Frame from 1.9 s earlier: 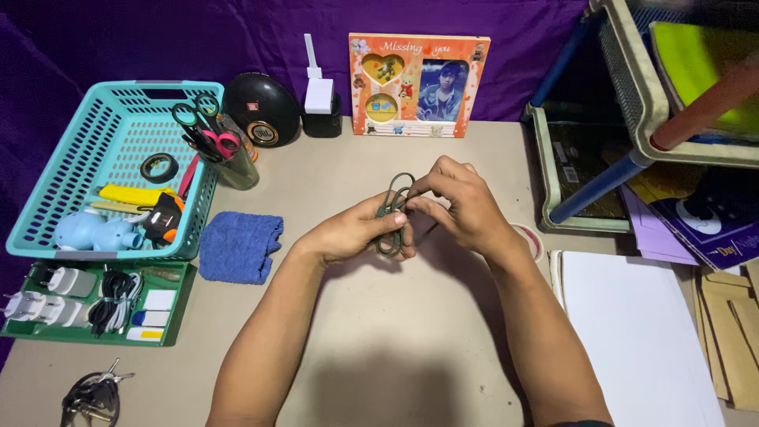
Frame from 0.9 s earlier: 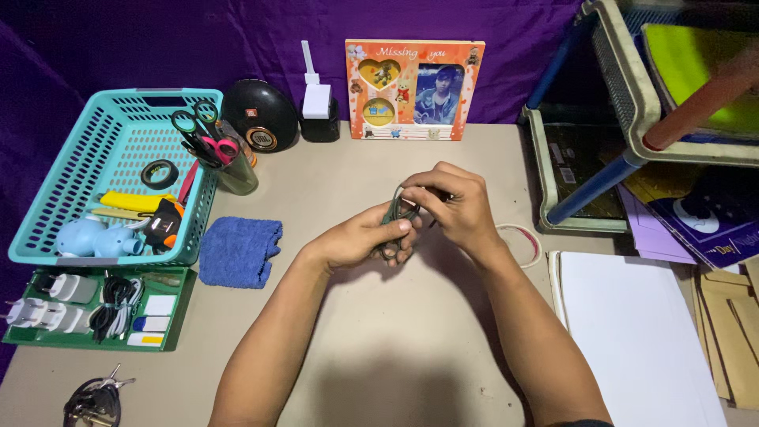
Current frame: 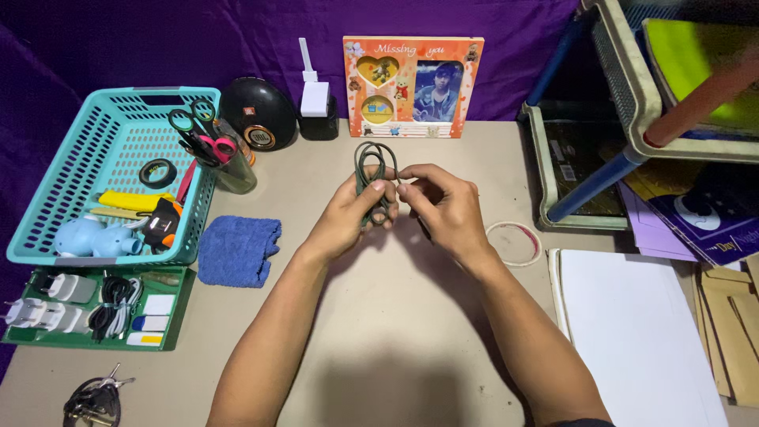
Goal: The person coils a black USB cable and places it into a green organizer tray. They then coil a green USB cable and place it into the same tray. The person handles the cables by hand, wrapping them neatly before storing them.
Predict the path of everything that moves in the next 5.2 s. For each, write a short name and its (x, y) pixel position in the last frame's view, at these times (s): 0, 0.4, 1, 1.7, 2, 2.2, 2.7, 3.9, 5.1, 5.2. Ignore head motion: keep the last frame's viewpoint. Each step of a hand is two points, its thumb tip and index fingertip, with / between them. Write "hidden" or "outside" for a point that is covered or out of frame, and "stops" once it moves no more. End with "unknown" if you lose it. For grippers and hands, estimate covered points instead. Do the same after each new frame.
green USB cable: (374, 176) (368, 176) (362, 174) (382, 175) (384, 177) (387, 178) (386, 177) (383, 215) (400, 185) (412, 181)
left hand: (380, 181)/(394, 178) (375, 178)/(391, 174) (370, 175)/(393, 169) (383, 188)/(398, 164) (389, 187)/(405, 167) (385, 192)/(399, 169) (374, 174)/(383, 168) (351, 165)/(363, 183) (369, 190)/(370, 170) (371, 196)/(367, 181)
right hand: (403, 189)/(402, 178) (398, 197)/(391, 184) (391, 203)/(377, 197) (406, 192)/(392, 184) (398, 195)/(391, 189) (400, 195)/(395, 189) (393, 196)/(391, 189) (402, 207)/(424, 153) (413, 205)/(407, 193) (422, 197)/(421, 189)

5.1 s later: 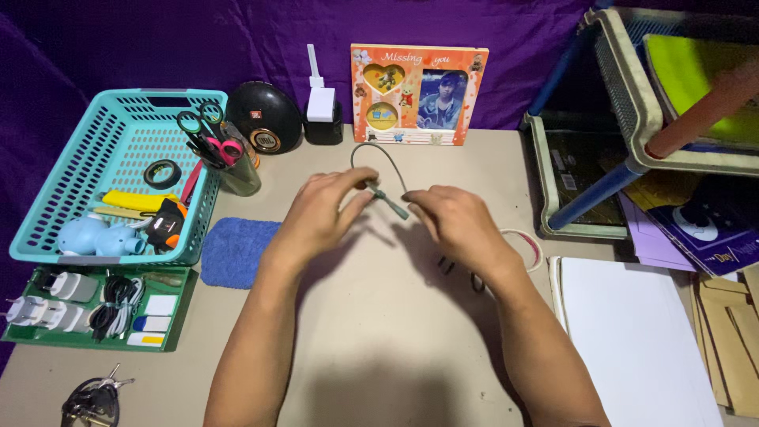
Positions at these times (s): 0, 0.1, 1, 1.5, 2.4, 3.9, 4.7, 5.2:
green USB cable: (402, 190) (414, 186) (422, 214) (399, 196) (379, 188) (389, 248) (378, 180) (373, 191)
left hand: (372, 195)/(374, 175) (373, 200)/(370, 186) (394, 200)/(398, 194) (374, 181)/(401, 166) (363, 178)/(392, 194) (381, 252)/(411, 248) (367, 187)/(380, 157) (366, 176)/(390, 161)
right hand: (415, 209)/(409, 198) (424, 202)/(422, 194) (427, 189)/(413, 186) (411, 194)/(403, 191) (387, 212)/(389, 204) (428, 224)/(427, 230) (396, 210)/(390, 211) (383, 219)/(381, 209)

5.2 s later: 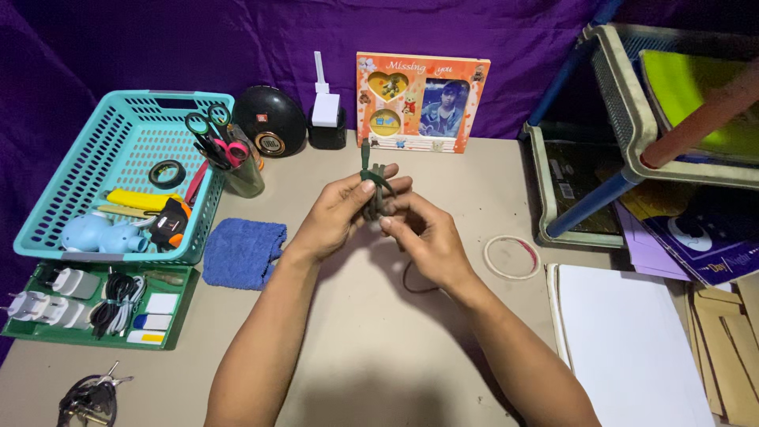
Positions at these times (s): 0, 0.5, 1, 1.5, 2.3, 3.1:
green USB cable: (376, 196) (370, 196) (366, 197) (355, 198) (396, 251) (382, 196)
left hand: (370, 180)/(394, 167) (360, 172)/(394, 176) (354, 173)/(378, 157) (341, 162)/(370, 146) (386, 243)/(414, 248) (376, 196)/(391, 192)
right hand: (386, 223)/(384, 213) (377, 230)/(379, 234) (380, 231)/(387, 245) (371, 242)/(371, 253) (425, 224)/(424, 232) (408, 214)/(405, 200)

